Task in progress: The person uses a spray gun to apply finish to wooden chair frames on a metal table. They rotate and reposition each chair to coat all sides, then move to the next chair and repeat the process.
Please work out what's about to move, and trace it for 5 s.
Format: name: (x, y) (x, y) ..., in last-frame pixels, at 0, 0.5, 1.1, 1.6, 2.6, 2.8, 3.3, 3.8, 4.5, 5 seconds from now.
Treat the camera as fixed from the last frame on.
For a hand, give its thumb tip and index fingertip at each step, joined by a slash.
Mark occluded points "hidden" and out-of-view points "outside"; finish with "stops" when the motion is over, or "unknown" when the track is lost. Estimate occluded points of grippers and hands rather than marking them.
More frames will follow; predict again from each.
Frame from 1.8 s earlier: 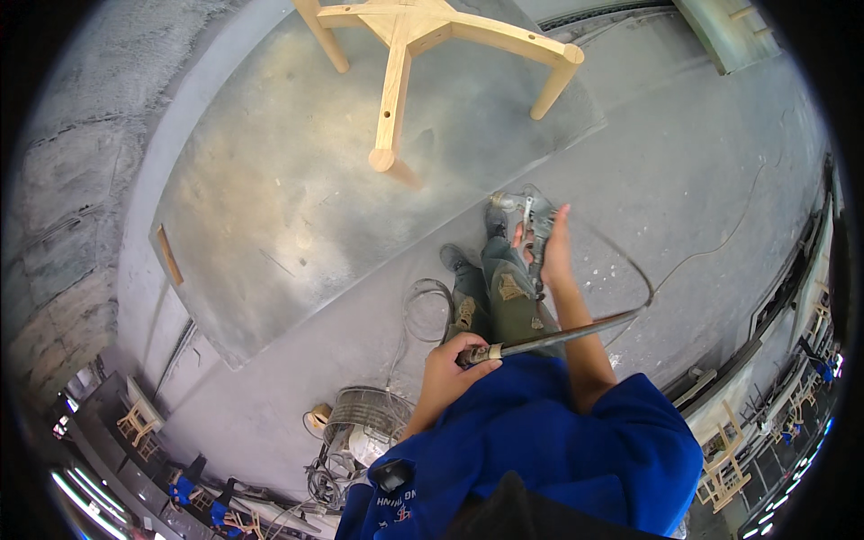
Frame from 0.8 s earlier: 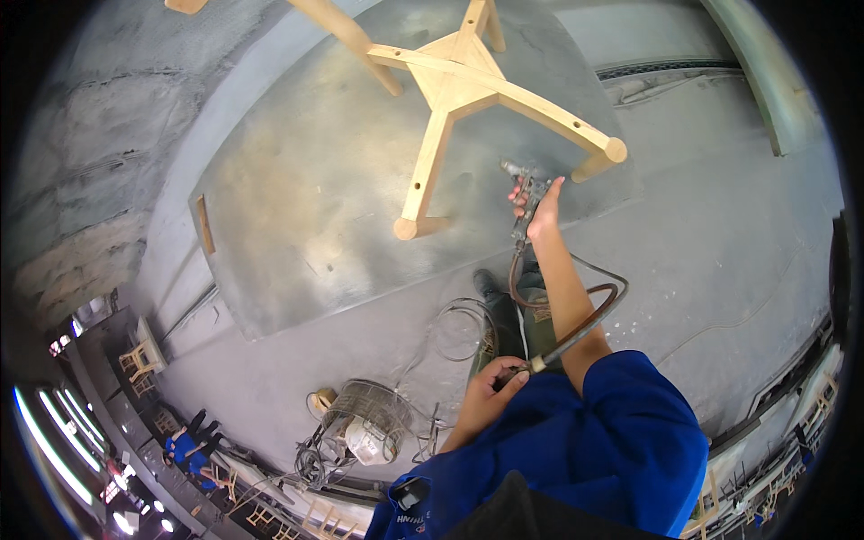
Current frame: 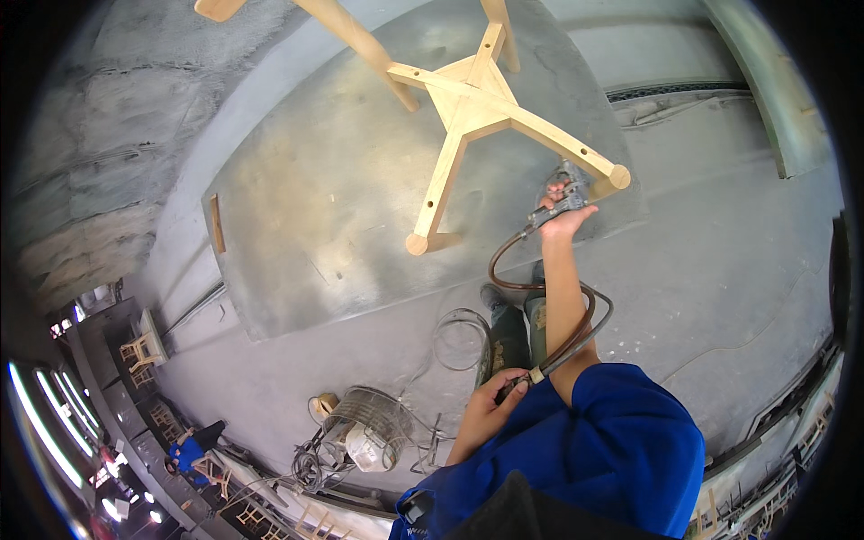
metal spray gun: (567, 193) (578, 224) (642, 216) (548, 182) hidden (66, 154) hidden outside (756, 37) (665, 162)
grey and brown spray hoses: (574, 344) (564, 366) (514, 424) (485, 420) (329, 475) (287, 456) (529, 462) (624, 397) (705, 349) (714, 330)
left hand: (522, 384)/(523, 373) (475, 388)/(475, 364) (436, 418)/(444, 393) (404, 412)/(413, 390) (319, 414)/(344, 387) (313, 415)/(335, 390) (378, 418)/(391, 393) (464, 417)/(468, 392) (582, 400)/(579, 375) (625, 385)/(620, 365)
right hand: (599, 207)/(567, 181) (598, 210)/(579, 210) (694, 236)/(635, 207) (616, 185)/(537, 176) (59, 164)/(71, 104) (72, 173)/(90, 140) unknown

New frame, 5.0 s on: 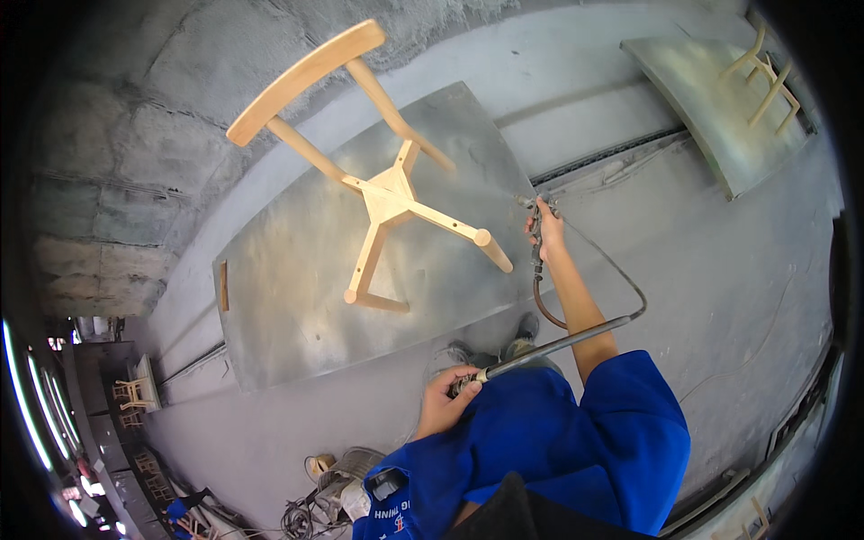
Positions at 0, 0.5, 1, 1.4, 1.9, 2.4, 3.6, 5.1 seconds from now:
metal spray gun: (537, 219) (583, 278) (580, 271) (552, 212) (560, 264) (452, 304) hidden hidden
grey and brown spray hoses: (574, 339) (623, 357) (632, 318) (611, 298) (574, 374) (494, 375) (604, 374) (689, 407)
left hand: (479, 384)/(478, 371) (557, 368)/(554, 355) (556, 339)/(553, 333) (535, 335)/(534, 327) (492, 380)/(494, 361) (438, 401)/(442, 389) (515, 344)/(508, 343) (682, 345)/(676, 341)
right hand: (536, 197)/(532, 208) (592, 262)/(576, 276) (584, 252)/(574, 270) (559, 185)/(545, 206) (551, 267)/(550, 275) (453, 293)/(450, 308) (567, 411)/(568, 412) (622, 426)/(616, 430)

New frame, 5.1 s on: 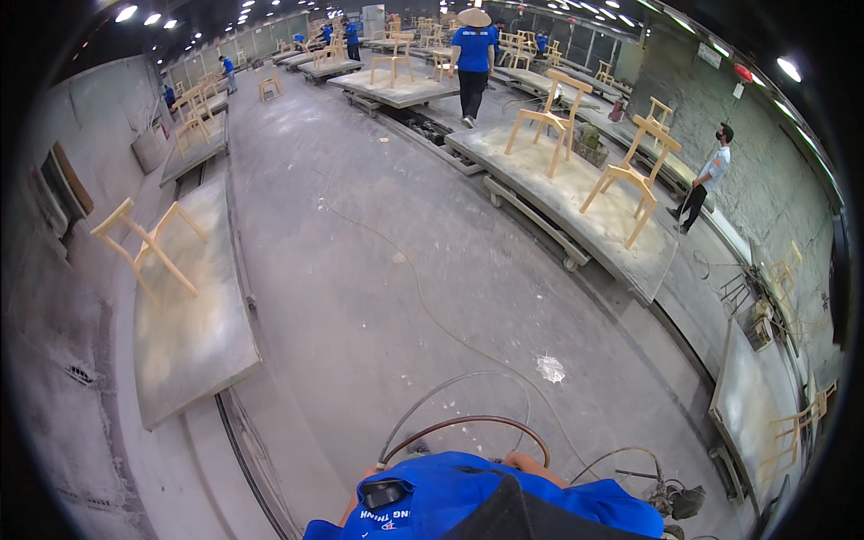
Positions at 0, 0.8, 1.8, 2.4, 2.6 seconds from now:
grey and brown spray hoses: (459, 420) (474, 382) (482, 377) (489, 392) (485, 386)
left hand: (394, 464)/(393, 469) (411, 437)/(409, 443) (418, 436)/(416, 444) stops
right hand: (497, 470)/(504, 466) (506, 426)/(513, 420) (519, 421)/(522, 419) (523, 439)/(527, 437) (518, 433)/(523, 431)

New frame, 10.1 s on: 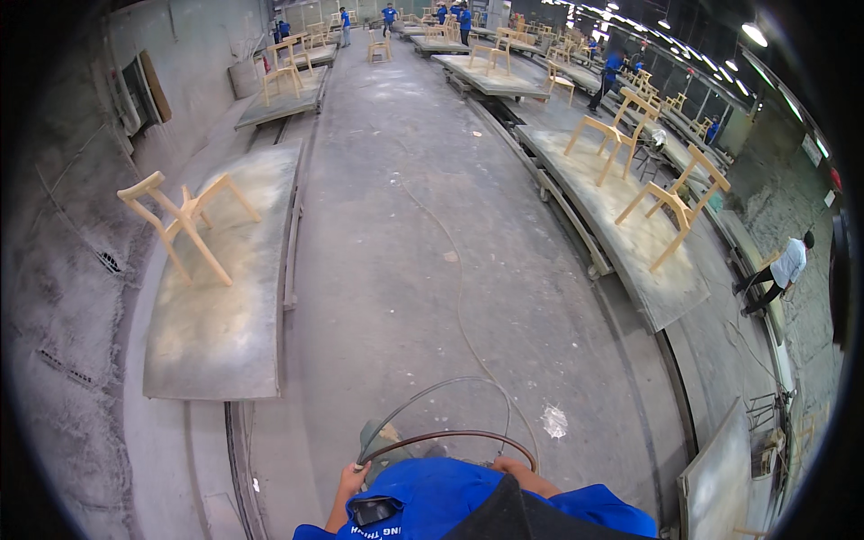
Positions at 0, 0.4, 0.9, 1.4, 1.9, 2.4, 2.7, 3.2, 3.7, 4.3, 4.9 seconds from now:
grey and brown spray hoses: (443, 433) (438, 433) (443, 435) (435, 433) (427, 426) (411, 416) (407, 414) (409, 404) stops
left hand: (372, 463)/(367, 469) (367, 464)/(364, 468) (362, 471)/(357, 476) (360, 461)/(355, 468) (359, 465)/(353, 472) (344, 465)/(342, 471) (344, 465)/(343, 475) (346, 459)/(345, 467) (347, 453)/(345, 462) (347, 454)/(346, 462) (343, 448)/(341, 457)
right hand: (486, 476)/(493, 472) (481, 464)/(488, 459) (486, 468)/(492, 464) (480, 455)/(485, 450) (482, 447)/(487, 440) (458, 441)/(469, 435) (454, 434)/(463, 426) (458, 430)/(468, 422) (464, 426)/(475, 422) stops

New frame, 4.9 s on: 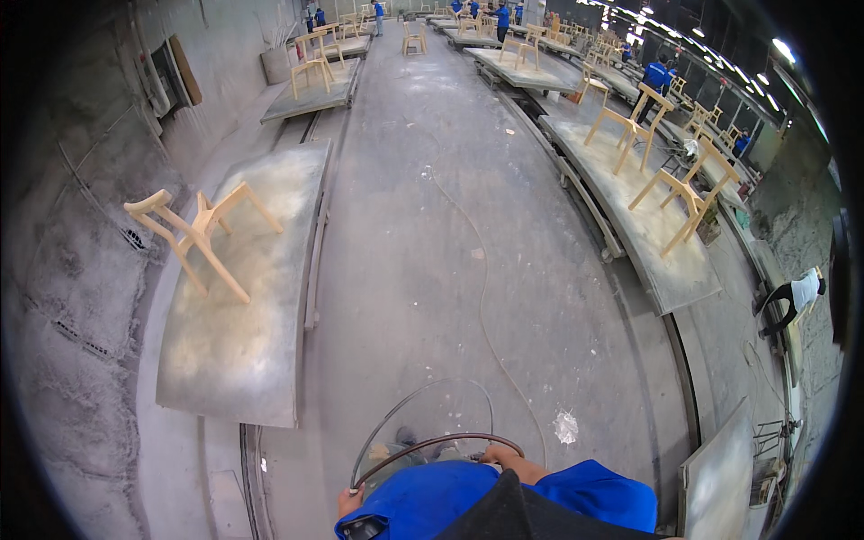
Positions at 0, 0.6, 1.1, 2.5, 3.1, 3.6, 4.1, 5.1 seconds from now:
metal spray gun: hidden hidden hidden hidden hidden hidden (327, 251) (291, 186)
grey and brown spray hoses: (432, 441) (432, 432) (430, 417) (436, 423) (427, 388) (373, 328) (340, 274) (298, 222)
left hand: (364, 485)/(361, 492) (362, 479)/(359, 488) (368, 468)/(364, 474) (373, 468)/(370, 470) (359, 414)/(357, 417) (319, 355)/(317, 354) (294, 307)/(300, 301) (153, 241)/(137, 253)

